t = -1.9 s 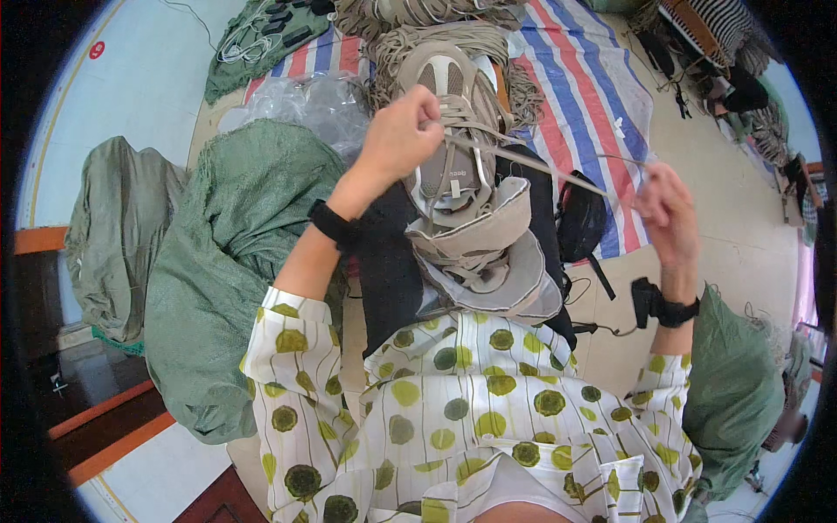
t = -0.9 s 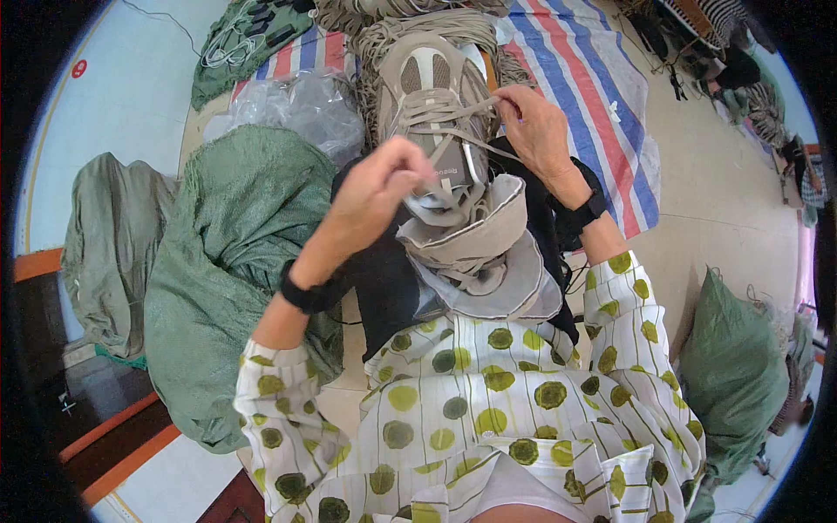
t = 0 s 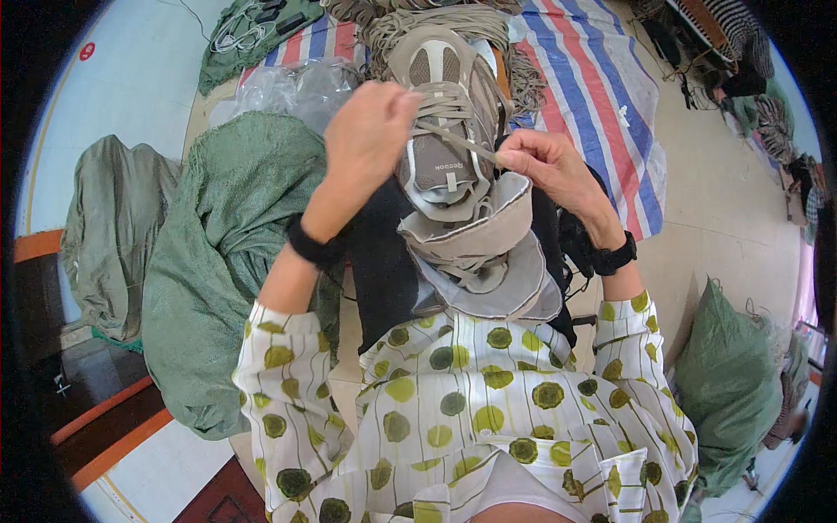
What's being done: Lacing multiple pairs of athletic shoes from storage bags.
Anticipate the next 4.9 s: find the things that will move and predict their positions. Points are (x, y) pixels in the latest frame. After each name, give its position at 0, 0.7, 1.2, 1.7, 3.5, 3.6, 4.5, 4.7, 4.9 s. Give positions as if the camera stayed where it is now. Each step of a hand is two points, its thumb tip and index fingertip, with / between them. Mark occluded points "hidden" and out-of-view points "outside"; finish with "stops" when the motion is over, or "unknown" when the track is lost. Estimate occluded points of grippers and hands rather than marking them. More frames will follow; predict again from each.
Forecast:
beige flat shoelace: (445, 124) (456, 113) (439, 108) (441, 117) (443, 100) (446, 98) (434, 109) stops
left hand: (407, 111)/(400, 111) (143, 158)/(145, 139) (126, 271)/(127, 258) (361, 138)/(370, 134) (418, 135)/(429, 119) (419, 136)/(434, 118) (329, 27)/(345, 32) (359, 132)/(362, 130) (392, 194)/(393, 188)
right hand: (505, 155)/(507, 169) (692, 198)/(693, 179) (664, 191)/(657, 183) (488, 126)/(486, 125) (479, 132)/(477, 127) (477, 128)/(476, 125) (481, 129)/(479, 119) (470, 127)/(470, 123) (465, 128)/(468, 126)

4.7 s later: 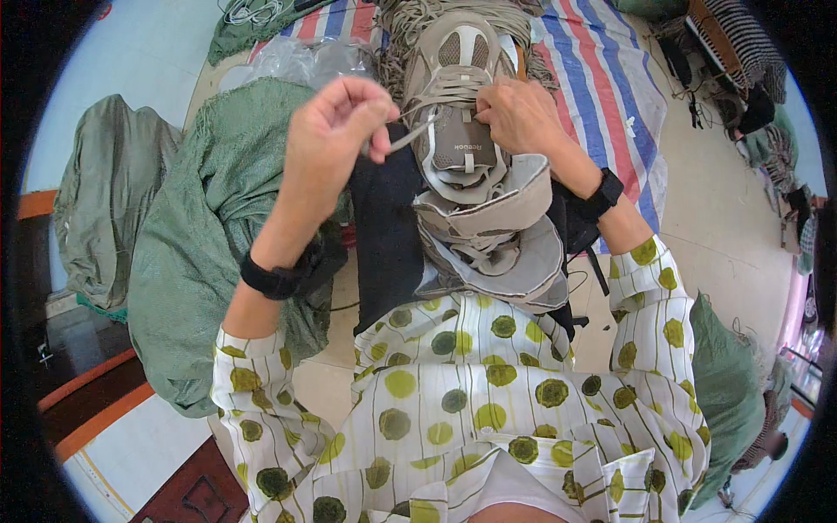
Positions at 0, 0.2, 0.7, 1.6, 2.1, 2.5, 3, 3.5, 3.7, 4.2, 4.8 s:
beige flat shoelace: (451, 92) (449, 91) (441, 91) (458, 89) (472, 99) (475, 98) (473, 97) (474, 101) (471, 96) (462, 111) (460, 113)
left hand: (385, 101)/(387, 100) (406, 171)/(407, 165) (409, 181)/(412, 176) (450, 113)/(447, 100) (445, 112)/(448, 99) (452, 109)/(457, 93) (452, 108)/(453, 93) (454, 119)/(454, 97) (457, 106)/(453, 91) (404, 95)/(402, 92) (431, 102)/(427, 107)
right hand: (487, 115)/(487, 111) (482, 115)/(484, 114) (468, 117)/(470, 104) (464, 50)/(459, 65) (486, 136)/(486, 127) (499, 136)/(499, 124) (487, 130)/(488, 119) (490, 134)/(496, 122) (486, 127)/(487, 116) (656, 178)/(641, 177) (660, 197)/(656, 192)

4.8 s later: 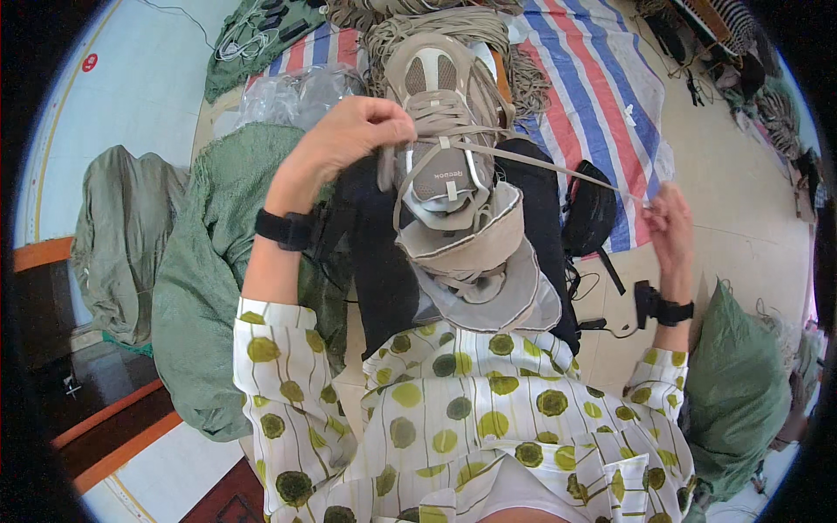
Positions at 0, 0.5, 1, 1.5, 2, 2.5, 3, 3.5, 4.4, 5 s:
beige flat shoelace: (445, 135) (458, 131) (449, 123) (444, 133) (444, 130) (449, 124) (448, 132) (440, 130) (459, 128) (460, 127)
left hand: (410, 132)/(408, 135) (424, 150)/(403, 136) (440, 157)/(433, 151) (353, 182)/(350, 181) (220, 260)/(216, 257) (428, 160)/(421, 141) (430, 168)/(413, 141) (427, 168)/(420, 142) (446, 147)/(448, 130) (450, 147)/(443, 137)
right hand: (665, 194)/(660, 188) (691, 267)/(688, 267) (483, 131)/(486, 125) (519, 156)/(526, 153) (484, 140)/(487, 144) (480, 159)/(491, 144) (497, 159)/(502, 166) (470, 149)/(465, 139) (486, 144)/(490, 154) (509, 143)/(506, 153)

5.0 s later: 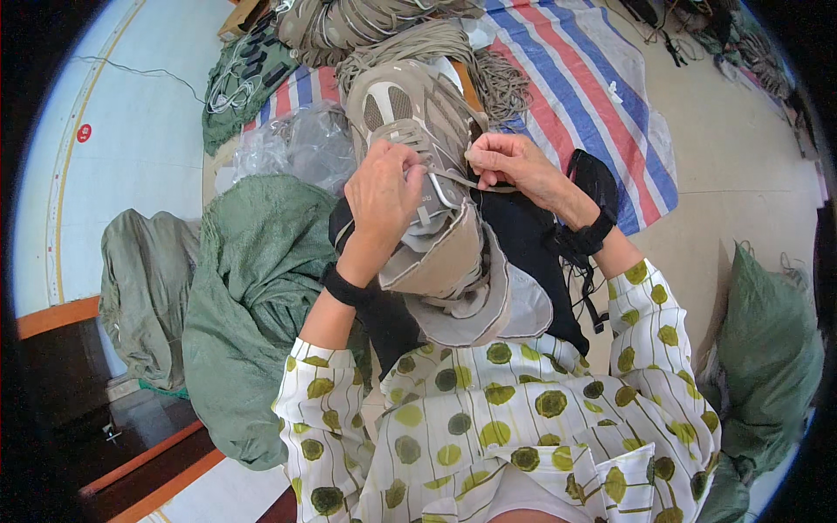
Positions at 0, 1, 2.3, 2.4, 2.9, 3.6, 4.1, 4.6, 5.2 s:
beige flat shoelace: (424, 150) (416, 155) (394, 161) (389, 163) (406, 154) (407, 152) (402, 160) (412, 159) (408, 164)
left hand: (419, 172)/(411, 163) (396, 175)/(390, 171) (363, 227)/(360, 223) (330, 234)/(334, 232) (393, 188)/(383, 178) (396, 190)/(376, 167) (301, 220)/(309, 201) (174, 318)/(173, 304) (313, 215)/(318, 208)
right hand: (473, 156)/(474, 165) (459, 156)/(462, 165) (422, 161)/(409, 157) (411, 157)/(412, 148) (439, 176)/(451, 165) (439, 180)/(444, 148) (498, 131)/(485, 134) (689, 137)/(683, 125) (580, 125)/(566, 122)

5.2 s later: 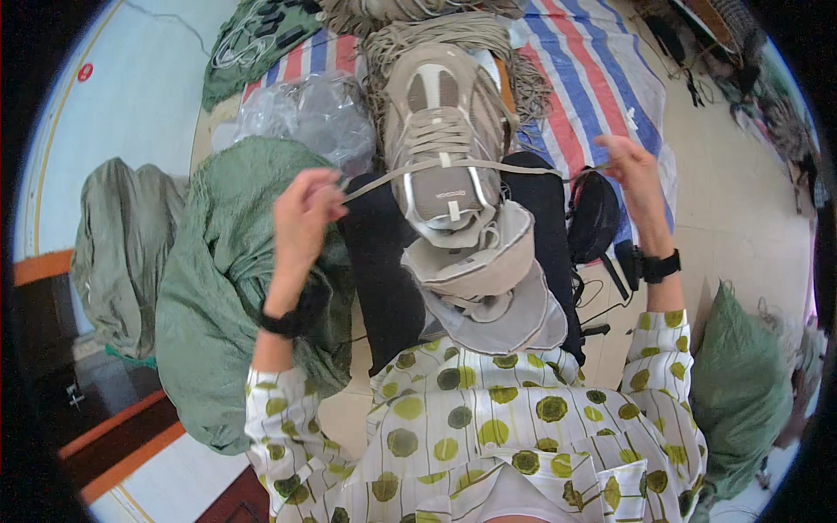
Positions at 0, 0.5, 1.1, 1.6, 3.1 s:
left hand: (329, 186)/(335, 179) (394, 169)/(391, 166) (407, 159)/(403, 161) (416, 176)/(402, 149) (407, 158)/(402, 143)
right hand: (612, 148)/(599, 143) (491, 157)/(503, 170) (480, 156)/(493, 161) (485, 168)/(501, 147) (452, 170)/(442, 163)

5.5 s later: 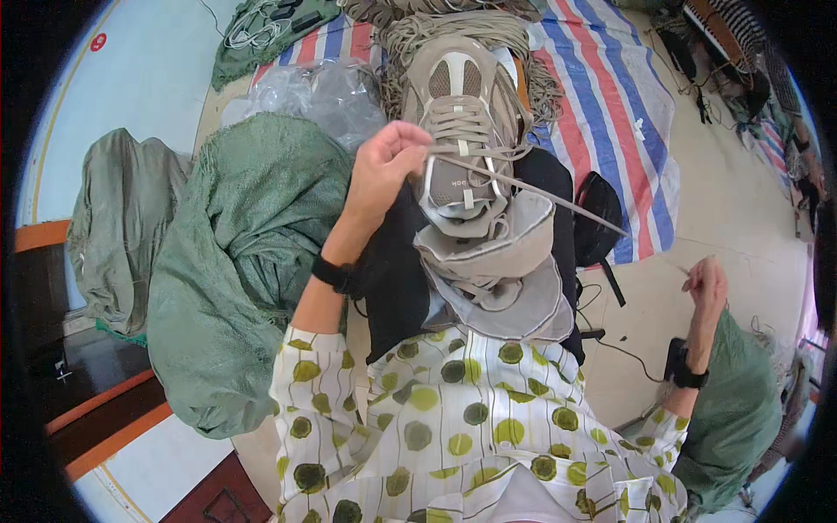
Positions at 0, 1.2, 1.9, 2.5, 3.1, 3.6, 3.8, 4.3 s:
left hand: (412, 145)/(418, 133) (169, 308)/(174, 285) (407, 191)/(399, 173) (218, 175)/(222, 164) (301, 180)/(307, 173) (412, 169)/(409, 166) (420, 158)/(418, 154) (429, 165)/(414, 148)
right hand: (704, 260)/(695, 270) (520, 149)/(525, 148) (558, 205)/(556, 209) (674, 172)/(673, 146) (553, 156)/(545, 154) (504, 156)/(507, 150) (500, 155)/(506, 152) (496, 164)/(514, 157)

